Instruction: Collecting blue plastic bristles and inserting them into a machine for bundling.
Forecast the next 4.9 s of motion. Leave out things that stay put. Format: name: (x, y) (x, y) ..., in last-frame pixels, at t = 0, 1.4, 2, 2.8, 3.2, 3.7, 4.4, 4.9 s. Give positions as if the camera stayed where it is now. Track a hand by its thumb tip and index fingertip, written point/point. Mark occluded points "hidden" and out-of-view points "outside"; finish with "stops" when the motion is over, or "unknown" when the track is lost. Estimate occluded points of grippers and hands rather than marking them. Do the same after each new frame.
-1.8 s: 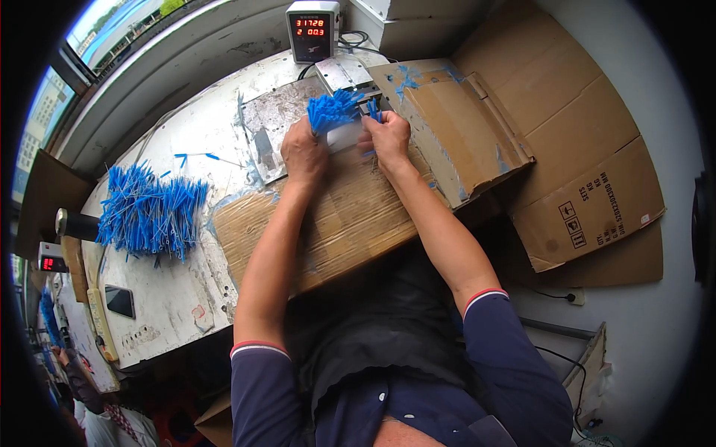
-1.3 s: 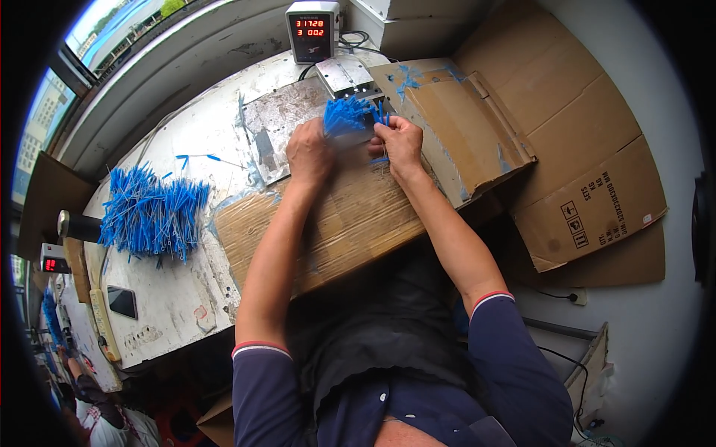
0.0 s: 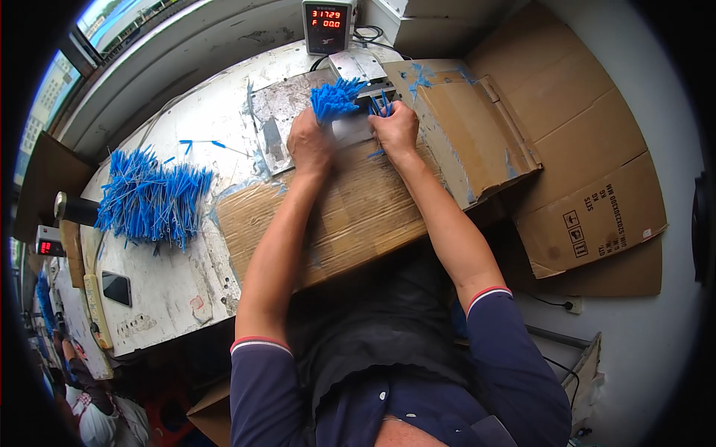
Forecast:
large bundle of blue plastic bristles: (333, 102) (351, 105) (324, 101) (317, 101) (319, 102) (321, 102) (355, 110) (351, 107)
small bunch of blue plastic bristles: (381, 106) (382, 108) (383, 110) (381, 111) (379, 114) (378, 114) (383, 117) (385, 121)
left hand: (329, 112)/(325, 110) (338, 121)/(334, 116) (330, 113)/(324, 114) (327, 111)/(319, 113) (328, 111)/(323, 110) (329, 111)/(321, 113) (341, 123)/(338, 120) (332, 118)/(328, 119)
right hand: (369, 118)/(380, 118) (386, 116)/(386, 112) (392, 124)/(410, 112) (393, 133)/(395, 137) (379, 136)/(382, 140) (382, 134)/(384, 139) (389, 134)/(395, 134) (395, 140)/(396, 143)

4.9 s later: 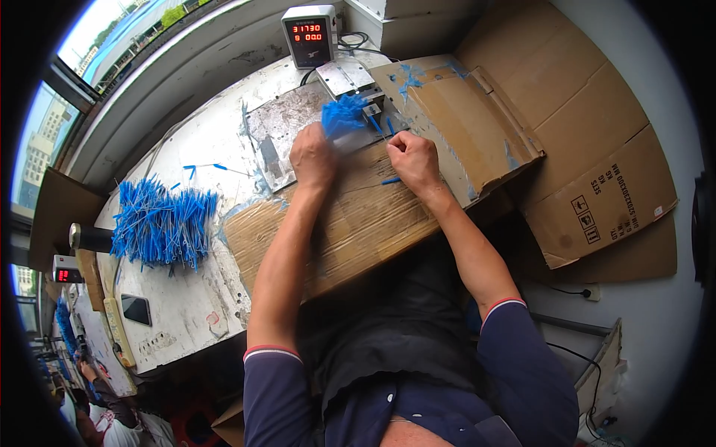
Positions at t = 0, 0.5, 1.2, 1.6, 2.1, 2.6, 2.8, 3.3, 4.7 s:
large bundle of blue plastic bristles: (342, 116) (316, 113) (347, 120) (348, 119) (318, 114) (321, 114) (322, 114) (344, 118) (320, 116)
single blue plastic bristle: (390, 181) (390, 181) (390, 181) (390, 181) (390, 181) (390, 181) (390, 181) hidden (381, 145)
right hand: (389, 144)/(391, 147) (376, 135)/(376, 140) (395, 142)/(403, 143) (399, 158)/(401, 159) (380, 142)/(382, 144) (378, 139)/(381, 143) (374, 134)/(381, 141) (368, 175)/(376, 174) (389, 155)/(395, 157)

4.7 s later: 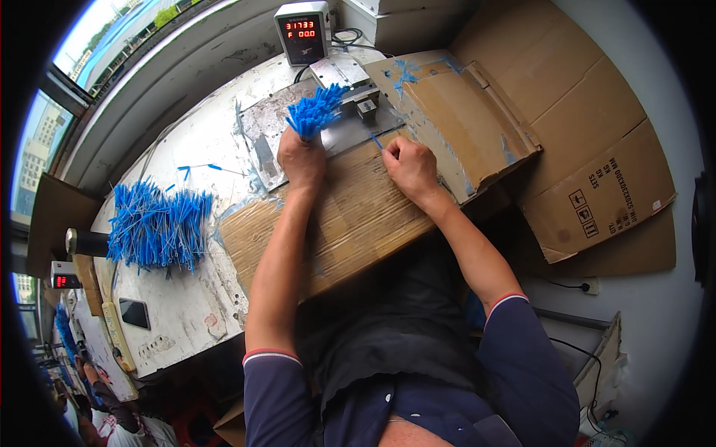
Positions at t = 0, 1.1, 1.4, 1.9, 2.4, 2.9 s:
large bundle of blue plastic bristles: (314, 114) (340, 118) (342, 116) (330, 114) (313, 141) (305, 154)
left hand: (315, 126)/(313, 122) (320, 133)/(322, 130) (323, 133)/(323, 132) (323, 132)/(324, 130) (337, 150)/(336, 147) (344, 156)/(338, 145)
right hand: (385, 152)/(391, 155) (370, 120)/(374, 125) (379, 114)/(380, 122) (388, 76)/(378, 88) (306, 107)/(306, 118) (289, 158)/(288, 129)

